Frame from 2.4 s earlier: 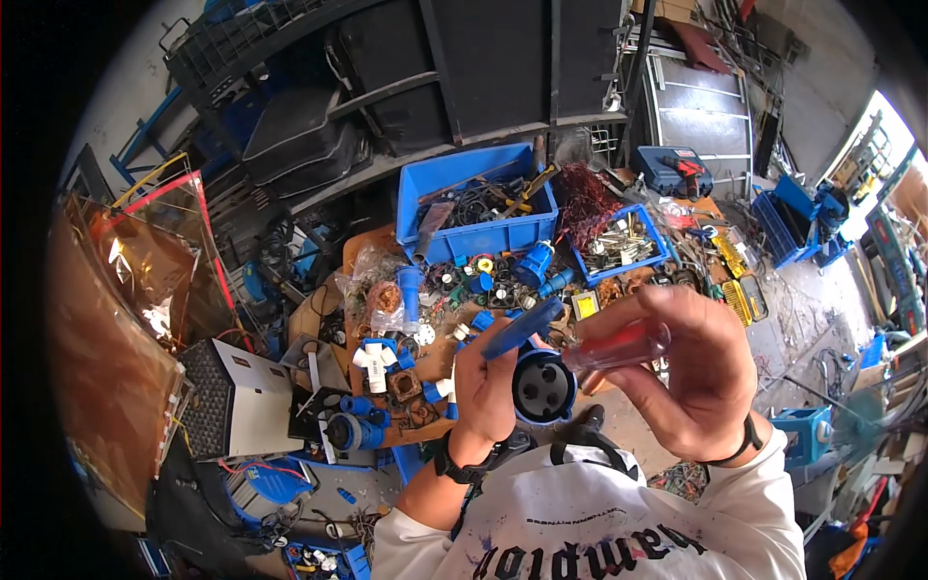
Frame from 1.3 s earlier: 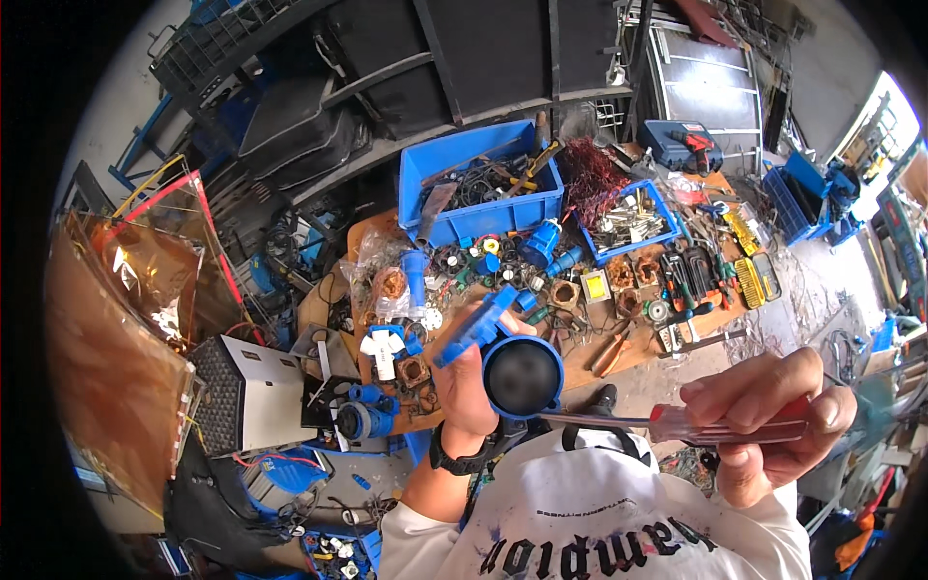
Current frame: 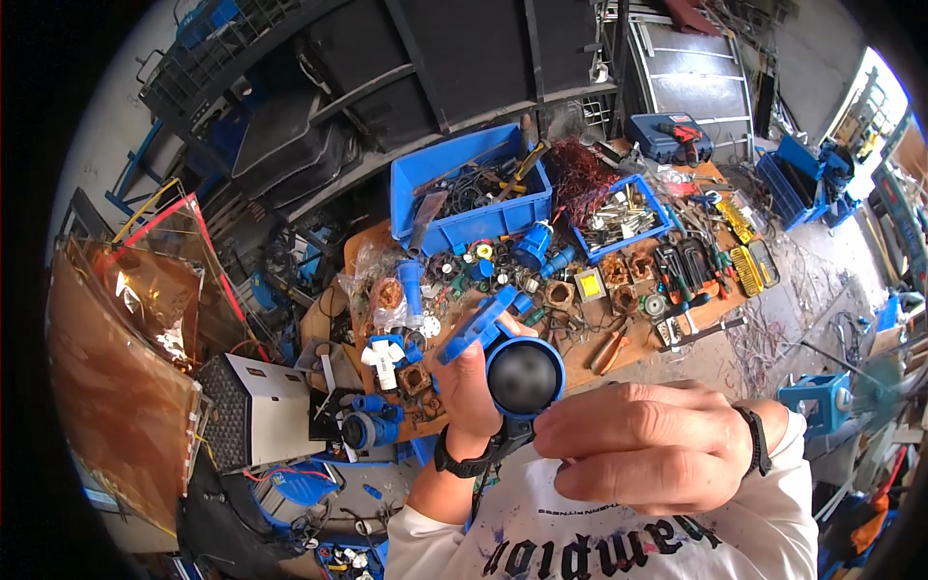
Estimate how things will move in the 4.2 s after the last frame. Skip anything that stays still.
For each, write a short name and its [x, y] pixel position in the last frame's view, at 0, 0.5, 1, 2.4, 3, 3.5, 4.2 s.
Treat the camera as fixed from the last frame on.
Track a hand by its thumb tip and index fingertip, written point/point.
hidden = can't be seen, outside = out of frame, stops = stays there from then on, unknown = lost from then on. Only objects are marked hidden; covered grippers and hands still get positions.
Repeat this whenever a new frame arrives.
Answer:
blue industrial socket with flip lid: [523, 376] [519, 373] [515, 370] [508, 368] stops
red clear-handled screwdriver: hidden [554, 422] hidden [547, 389] [556, 378] [552, 383] [558, 386]
left hand: [454, 340]/[506, 323] [461, 338]/[507, 324] [458, 329]/[505, 325] [466, 328]/[496, 337] [458, 331]/[492, 332] [460, 333]/[492, 341] [466, 333]/[496, 344]
right hand: [596, 477]/[570, 469] [567, 482]/[552, 441] [564, 438]/[559, 406] [557, 419]/[546, 364] [565, 408]/[554, 354] [562, 424]/[547, 362] [561, 414]/[556, 351]

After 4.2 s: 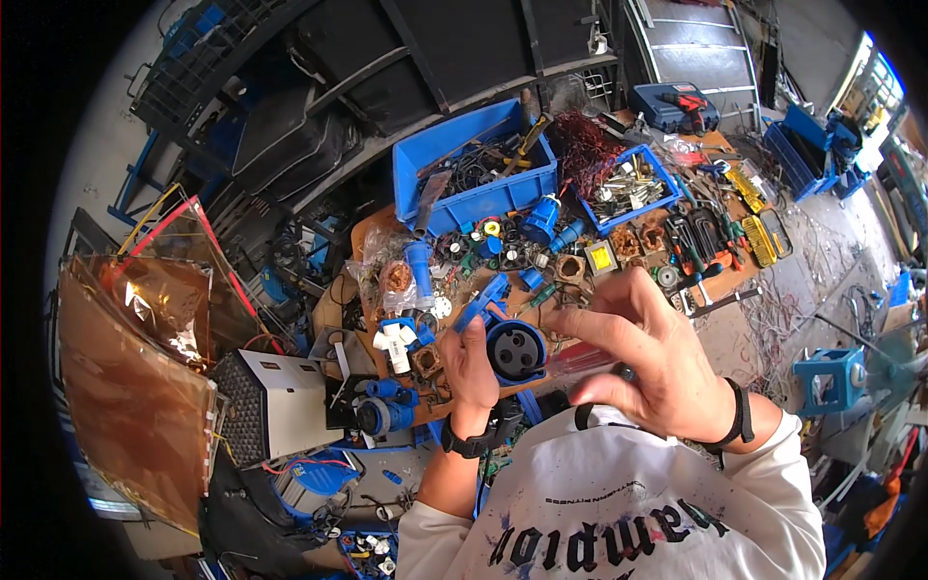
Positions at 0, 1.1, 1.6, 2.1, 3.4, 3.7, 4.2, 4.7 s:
blue industrial socket with flip lid: [515, 349] [516, 353] [513, 351] [511, 348] [466, 369] [463, 374] [466, 369] [546, 308]
red clear-handled screwdriver: [566, 362] [578, 362] [570, 358] [563, 355] [601, 326] [588, 320] [591, 319] hidden
left hand: [470, 311]/[503, 321] [476, 319]/[502, 325] [476, 315]/[497, 323] [481, 313]/[492, 318] [422, 344]/[453, 351] [416, 351]/[449, 357] [417, 350]/[452, 350] [473, 282]/[531, 275]
right hand: [569, 392]/[561, 325] [576, 381]/[597, 347] [577, 383]/[569, 329] [585, 368]/[601, 345] [613, 327]/[613, 330] [600, 318]/[603, 316] [612, 330]/[612, 322] [556, 367]/[567, 268]

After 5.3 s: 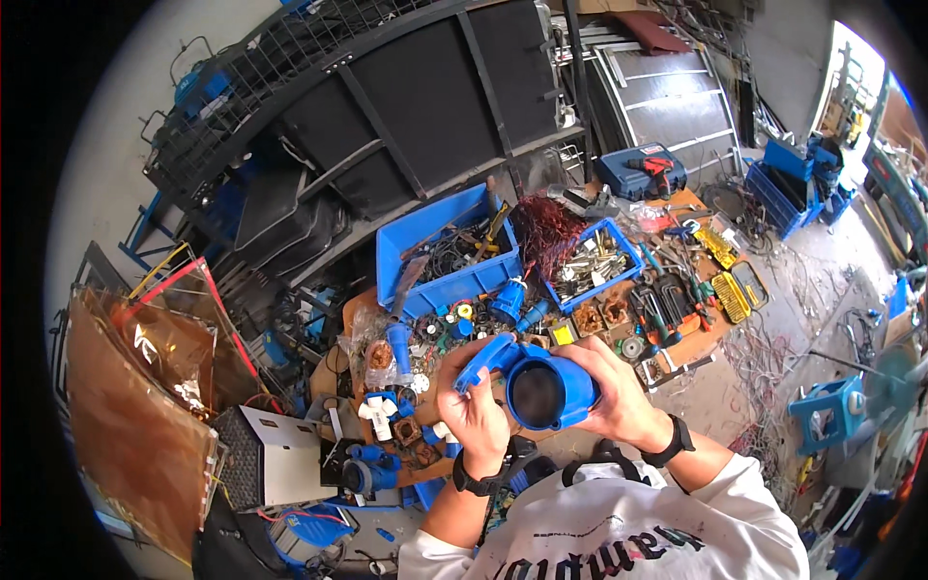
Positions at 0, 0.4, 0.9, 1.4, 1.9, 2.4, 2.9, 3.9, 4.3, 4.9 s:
blue industrial socket with flip lid: [545, 391] [575, 370] [592, 328] [634, 308] [634, 319] [623, 333] [602, 333] [602, 332] [628, 291] [628, 302]
left hand: [472, 366]/[477, 342] [456, 353]/[482, 333] [484, 366]/[506, 332] [519, 348]/[557, 316] [517, 334]/[543, 312] [508, 327]/[521, 312] [531, 315]/[530, 296] [533, 305]/[501, 264] [558, 337]/[521, 311] [608, 363]/[560, 311]
right hand: [555, 419]/[556, 351] [600, 393]/[586, 335] [636, 348]/[733, 265] [694, 256]/[640, 258] [682, 271]/[625, 255] [655, 277]/[608, 285] [626, 284]/[582, 283] [674, 312]/[607, 284] [694, 249]/[630, 231] [701, 259]/[639, 238]

